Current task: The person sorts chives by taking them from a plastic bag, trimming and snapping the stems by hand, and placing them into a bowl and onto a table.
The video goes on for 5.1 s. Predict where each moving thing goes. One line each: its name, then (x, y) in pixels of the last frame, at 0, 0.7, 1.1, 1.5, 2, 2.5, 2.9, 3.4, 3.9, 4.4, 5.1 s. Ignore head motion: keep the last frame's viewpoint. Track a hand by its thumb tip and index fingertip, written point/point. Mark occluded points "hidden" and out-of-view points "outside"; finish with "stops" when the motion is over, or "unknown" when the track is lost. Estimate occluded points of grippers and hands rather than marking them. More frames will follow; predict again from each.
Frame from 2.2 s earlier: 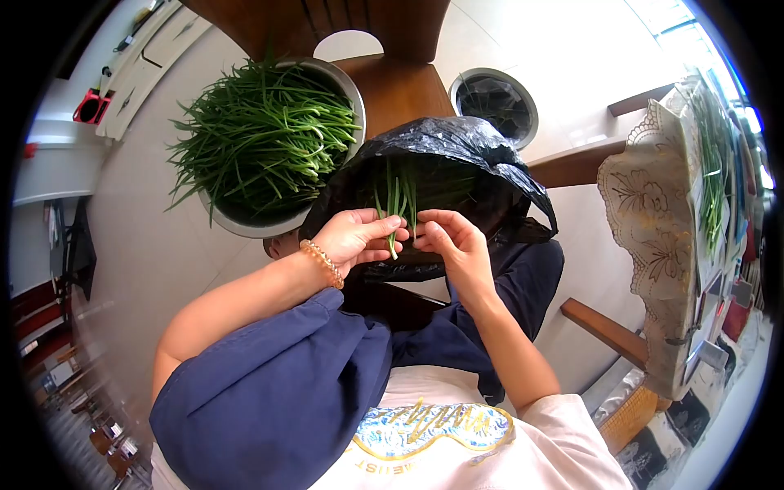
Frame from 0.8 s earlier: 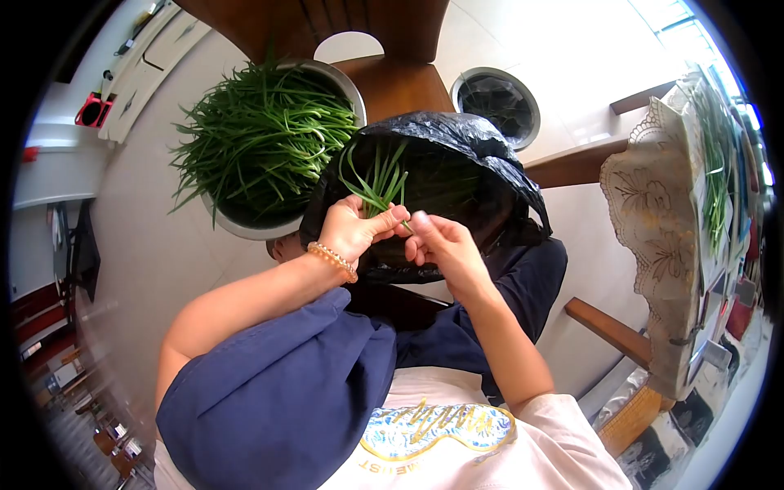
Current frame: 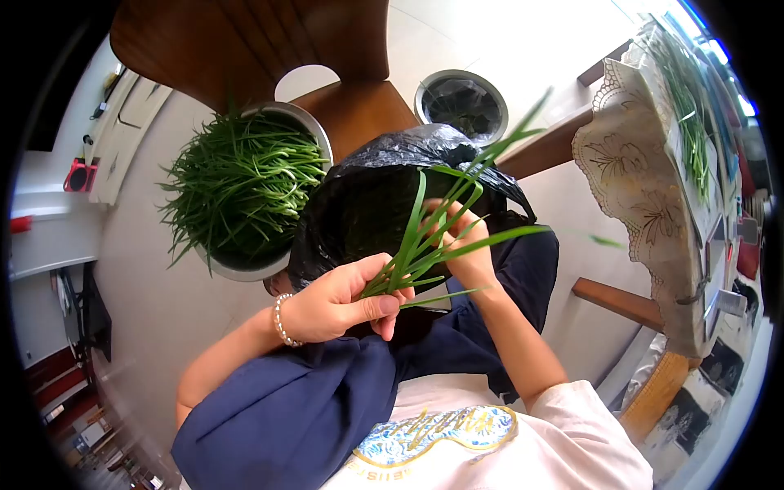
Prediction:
small bunch of green chives: (414, 251) (400, 224) (398, 224) (400, 226) (399, 216) (404, 221) (274, 178) hidden hidden hidden hidden
left hand: (399, 302)/(407, 296) (372, 265)/(378, 263) (371, 264)/(376, 258) (375, 263)/(380, 258) (362, 257)/(367, 252) (359, 262)/(364, 254) (249, 215)/(251, 202) (229, 175)/(248, 179) (353, 270)/(354, 245) (358, 278)/(359, 252) (356, 280)/(355, 252)
right hand: (430, 218)/(426, 209) (425, 250)/(423, 236) (422, 246)/(422, 232) (424, 243)/(430, 240) (445, 235)/(446, 224) (468, 177)/(451, 180) (536, 167)/(522, 167) (427, 251)/(420, 241) (449, 241)/(445, 235) (444, 179)/(456, 183) (456, 191)/(443, 175)

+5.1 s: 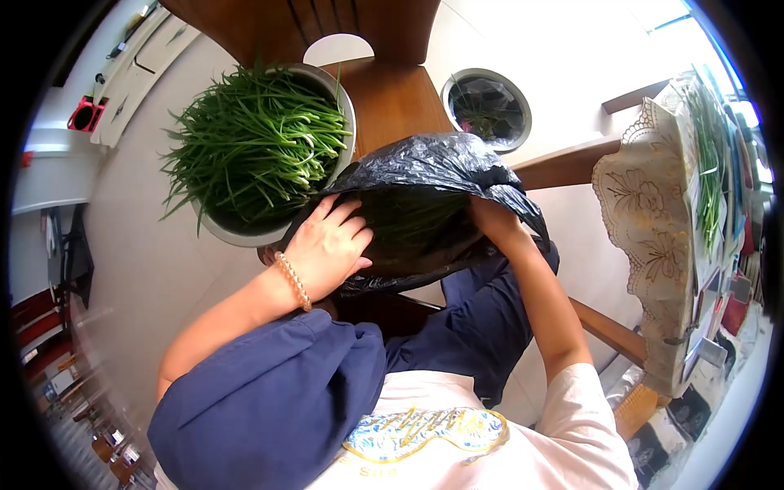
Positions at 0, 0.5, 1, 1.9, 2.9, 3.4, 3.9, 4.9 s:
bunch of long green chives: hidden hidden (410, 212) (412, 207) (413, 216) (407, 275) (430, 289) (361, 224)
left hand: (363, 264)/(367, 235) (365, 265)/(366, 236) (382, 233)/(389, 185) (366, 217)/(366, 186) (407, 246)/(400, 254) (451, 282)/(433, 312) (373, 341)/(372, 348) (253, 299)/(261, 304)
right hand: (474, 191)/(465, 172) (463, 193)/(462, 186) (441, 201)/(431, 190) (446, 208)/(438, 195) (447, 226)/(445, 214) (428, 336)/(420, 327) (492, 298)/(487, 295) (453, 292)/(461, 296)

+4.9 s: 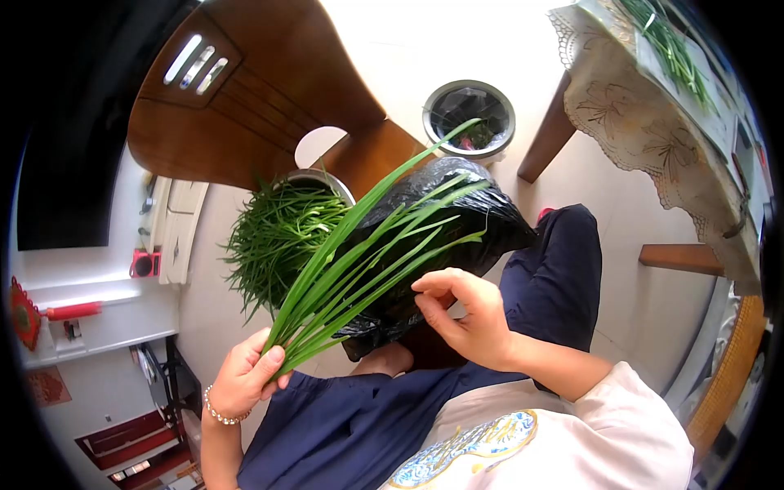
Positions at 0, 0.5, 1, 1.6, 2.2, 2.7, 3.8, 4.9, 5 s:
bunch of long green chives: (343, 276) (342, 270) (337, 273) (293, 260) (313, 261) (307, 269) (309, 278) (311, 272) (311, 270)
left hand: (282, 343)/(296, 348) (281, 345)/(295, 350) (273, 347)/(292, 344) (305, 305)/(321, 280) (328, 308)/(333, 288) (328, 303)/(329, 281) (328, 305)/(331, 292) (340, 313)/(342, 292) (341, 312)/(343, 293)
right hand: (420, 297)/(429, 299) (417, 287)/(421, 303) (438, 187)/(431, 169) (311, 302)/(310, 281) (336, 288)/(333, 276) (341, 297)/(330, 272) (347, 278)/(343, 285) (339, 288)/(333, 283) (337, 289)/(336, 286)

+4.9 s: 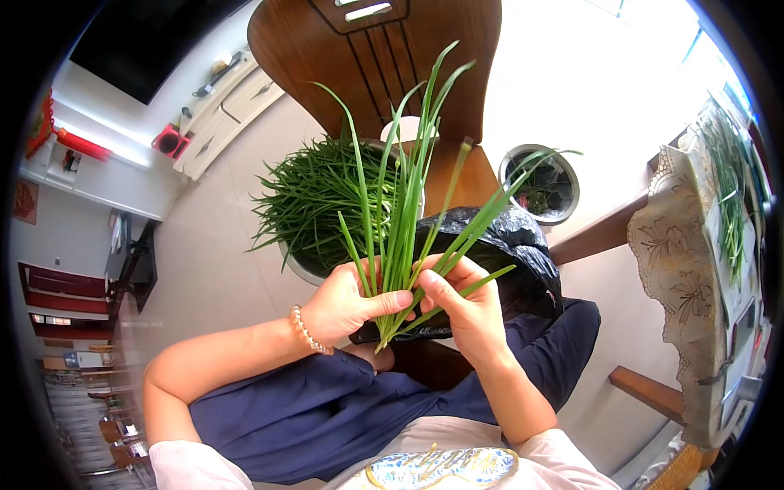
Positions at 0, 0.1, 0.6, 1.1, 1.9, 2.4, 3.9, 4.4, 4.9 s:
bunch of long green chives: (404, 245) (405, 243) (411, 240) (426, 251) (423, 275) (443, 264) (420, 249) (420, 247) (416, 243)
left hand: (413, 297)/(416, 278) (413, 296)/(415, 279) (422, 298)/(424, 271) (424, 303)/(418, 287) (423, 316)/(426, 300) (422, 317)/(418, 314) (425, 312)/(420, 296) (408, 299)/(429, 274) (408, 299)/(428, 291)
right hand: (429, 274)/(420, 267) (428, 275)/(422, 270) (425, 277)/(420, 272) (445, 278)/(437, 269) (441, 276)/(438, 272) (427, 284)/(424, 278) (429, 277)/(440, 241) (437, 281)/(453, 256) (434, 281)/(460, 253)

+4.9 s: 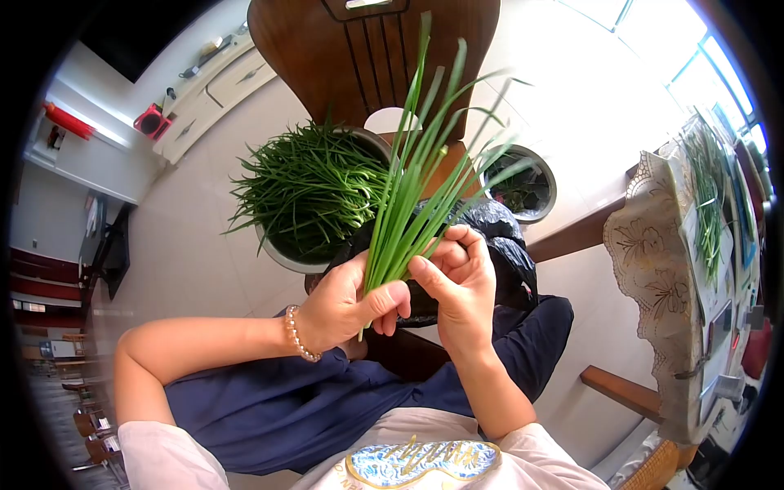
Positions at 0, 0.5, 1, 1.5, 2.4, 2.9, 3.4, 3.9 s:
bunch of long green chives: (402, 220) (390, 211) (298, 151) (209, 165) (260, 189) (259, 195) (267, 192) (268, 194)
left hand: (393, 275)/(411, 270) (390, 265)/(402, 260) (310, 180)/(322, 183) (229, 172)/(237, 171) (275, 204)/(288, 195) (282, 212)/(287, 201) (291, 217)/(294, 209) (294, 223)/(294, 216)
right hand: (419, 258)/(444, 233) (426, 258)/(448, 235) (360, 179)/(364, 170) (365, 120)/(370, 112) (281, 204)/(288, 207) (289, 191)/(296, 201) (297, 193)/(301, 201) (319, 178)/(319, 187)

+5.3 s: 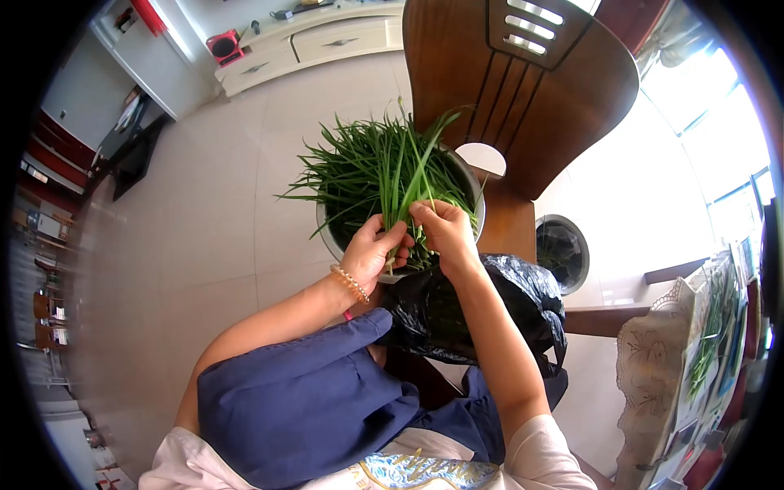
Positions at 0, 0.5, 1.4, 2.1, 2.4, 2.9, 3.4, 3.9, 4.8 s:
bunch of long green chives: (396, 200) (397, 201) (308, 187) (381, 197) (385, 198) (372, 203) (369, 200) (371, 201) (345, 200)
left hand: (401, 221)/(405, 223) (393, 219)/(405, 221) (332, 197)/(343, 198) (387, 214)/(396, 217) (391, 218)/(397, 222) (392, 220)/(393, 214) (389, 220)/(390, 214) (391, 224)/(395, 217) (376, 219)/(374, 218)
right hand: (416, 212)/(411, 214) (409, 206)/(407, 203) (461, 183)/(456, 191) (395, 208)/(397, 213) (399, 208)/(398, 220) (406, 204)/(408, 212) (413, 199)/(425, 207) (403, 211)/(400, 221) (457, 189)/(447, 196)

